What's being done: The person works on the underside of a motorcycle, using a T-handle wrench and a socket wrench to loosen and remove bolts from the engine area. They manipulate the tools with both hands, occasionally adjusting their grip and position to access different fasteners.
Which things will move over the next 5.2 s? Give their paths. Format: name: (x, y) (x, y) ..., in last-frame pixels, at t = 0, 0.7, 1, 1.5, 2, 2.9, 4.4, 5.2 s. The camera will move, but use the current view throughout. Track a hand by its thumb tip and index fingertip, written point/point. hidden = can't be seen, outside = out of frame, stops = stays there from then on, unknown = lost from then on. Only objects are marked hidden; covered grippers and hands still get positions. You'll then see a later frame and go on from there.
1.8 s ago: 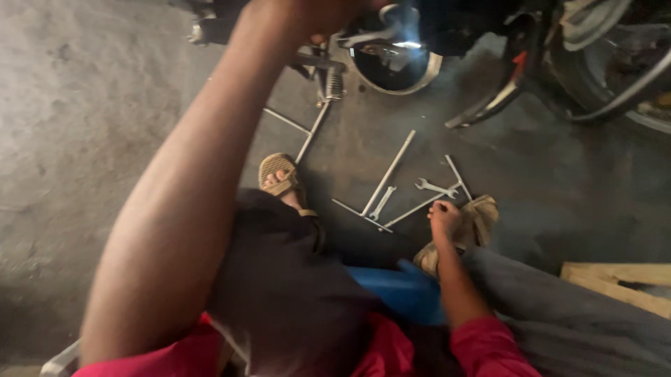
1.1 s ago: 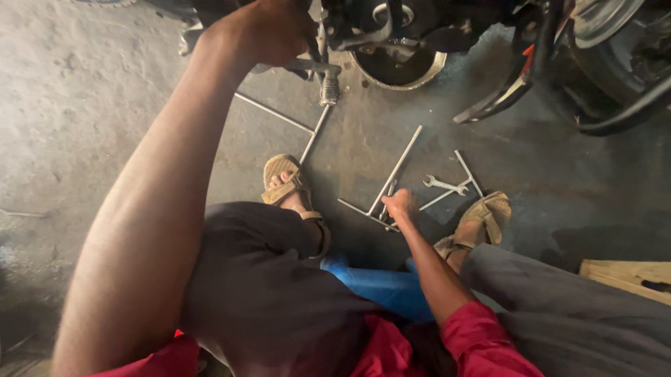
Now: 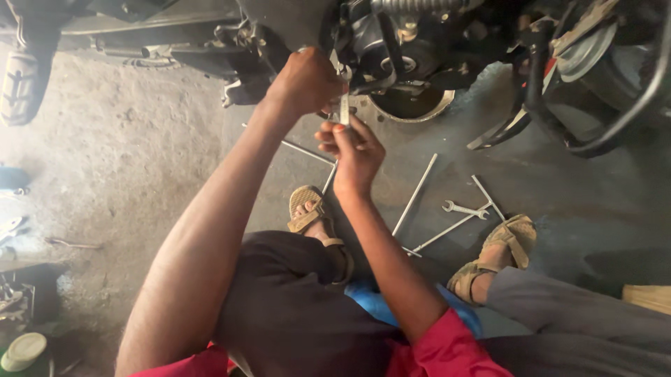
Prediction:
silver open-end wrench: (345, 111) hidden hidden hidden hidden hidden (338, 86) (342, 88)
left hand: (344, 88)/(331, 90) (331, 85)/(324, 82) (330, 85)/(327, 83) (334, 81)/(328, 85) (326, 82)/(326, 82) (340, 94)/(335, 93) (353, 93)/(316, 104) (350, 83)/(333, 110)
right hand: (339, 126)/(339, 113) (307, 124)/(308, 123) (302, 119)/(302, 119) (304, 121)/(304, 126) (293, 111)/(300, 109) (323, 116)/(315, 116) (347, 82)/(329, 108) (352, 89)/(330, 113)

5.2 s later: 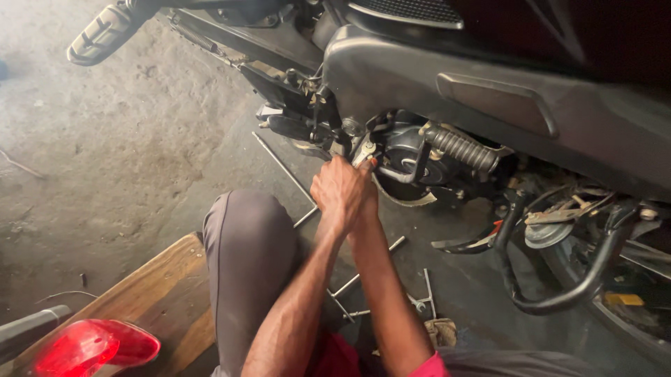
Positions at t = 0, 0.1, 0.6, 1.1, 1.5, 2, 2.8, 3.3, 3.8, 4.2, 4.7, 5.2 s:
silver open-end wrench: (361, 157) (362, 156) (374, 166) (356, 154) hidden hidden (379, 175) hidden hidden hidden hidden (372, 182)
left hand: (372, 160)/(347, 172) (372, 160)/(351, 173) (386, 170)/(355, 149) (346, 179)/(349, 160) (342, 170)/(355, 144) (362, 181)/(358, 147) (360, 182)/(362, 137) (337, 177)/(353, 154) (345, 169)/(365, 142) (347, 166)/(365, 143) (357, 177)/(366, 148) (353, 174)/(366, 147)
right hand: (368, 161)/(342, 171) (367, 159)/(347, 173) (383, 167)/(378, 171) (345, 173)/(337, 162) (323, 160)/(326, 149) (368, 167)/(344, 140) (376, 188)/(363, 182) (314, 177)/(325, 170) (310, 170)/(320, 164) (317, 158)/(323, 156) (337, 177)/(335, 174) (371, 192)/(367, 190)

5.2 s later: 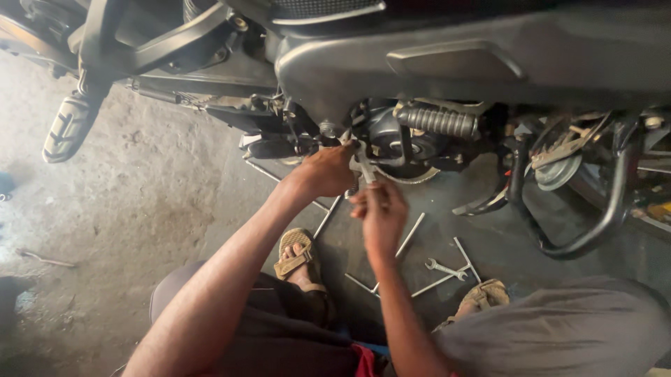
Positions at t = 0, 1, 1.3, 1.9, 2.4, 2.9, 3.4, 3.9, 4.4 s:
silver open-end wrench: (368, 175) (356, 167) (364, 168) (389, 210) (400, 232) (381, 255) stops
left hand: (348, 174)/(352, 143) (343, 171)/(350, 137) (344, 148)/(348, 139) (347, 145)/(345, 144) (344, 147)/(339, 149) (343, 143)/(333, 146) (347, 140)/(339, 145) (342, 139)/(340, 143) (340, 142)/(339, 144)
right hand: (370, 186)/(366, 185) (357, 182)/(361, 168) (372, 167)/(376, 157) (395, 211)/(394, 206) (397, 225)/(398, 222) (382, 255)/(381, 256) (382, 255)/(379, 257) stops

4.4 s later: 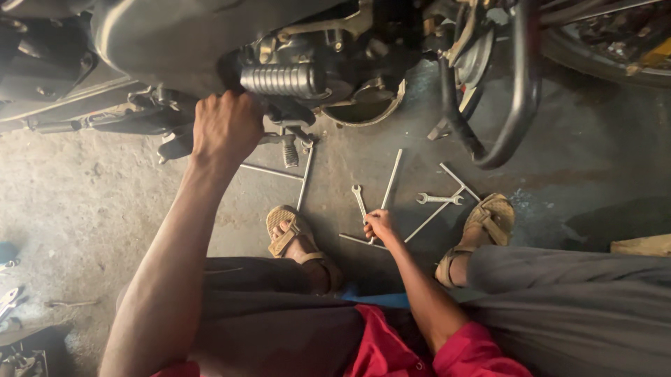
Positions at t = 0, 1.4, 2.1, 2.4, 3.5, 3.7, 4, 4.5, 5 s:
left hand: (252, 112)/(255, 113) (259, 106)/(251, 107) (260, 105)/(254, 103) (264, 102)/(253, 108) (267, 99)/(254, 101) (267, 104)/(255, 100) (264, 104)/(258, 101) (268, 103)/(256, 97) (266, 102)/(252, 107)

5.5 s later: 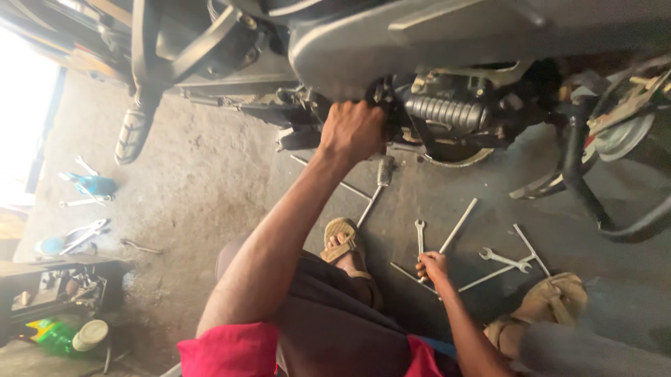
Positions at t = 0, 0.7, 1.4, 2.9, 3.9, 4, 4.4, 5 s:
silver open-end wrench: (420, 242) (423, 243) (423, 243) hidden (434, 242) stops
left hand: (377, 133)/(370, 127) (377, 129)/(370, 130) (381, 126)/(373, 128) (383, 125)/(380, 130) (380, 129)/(382, 120) (380, 126)/(382, 122) (383, 125)/(382, 128) (375, 126)/(375, 125)
right hand: (413, 244)/(411, 247) (414, 243)/(412, 247) (414, 243)/(412, 246) (377, 170)/(378, 173) (374, 172)/(390, 179) (375, 173)/(391, 180) (379, 179)/(388, 181) (378, 180)/(391, 178)

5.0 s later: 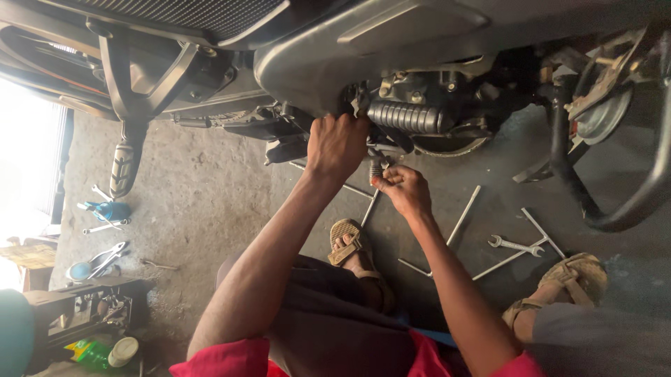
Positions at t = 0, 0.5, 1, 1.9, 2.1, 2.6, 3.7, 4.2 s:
left hand: (357, 130)/(358, 128) (354, 129)/(354, 132) (348, 126)/(351, 129) (358, 127)/(349, 129) (352, 127)/(349, 130) (358, 126)/(352, 129) (346, 133)/(355, 116) (354, 184)/(359, 166)
right hand: (371, 180)/(385, 177) (372, 180)/(384, 178) (372, 181)/(384, 179) (374, 182)/(378, 190) (374, 182)/(379, 190) (374, 182)/(378, 192) (376, 182)/(379, 192) (382, 187)/(385, 188)

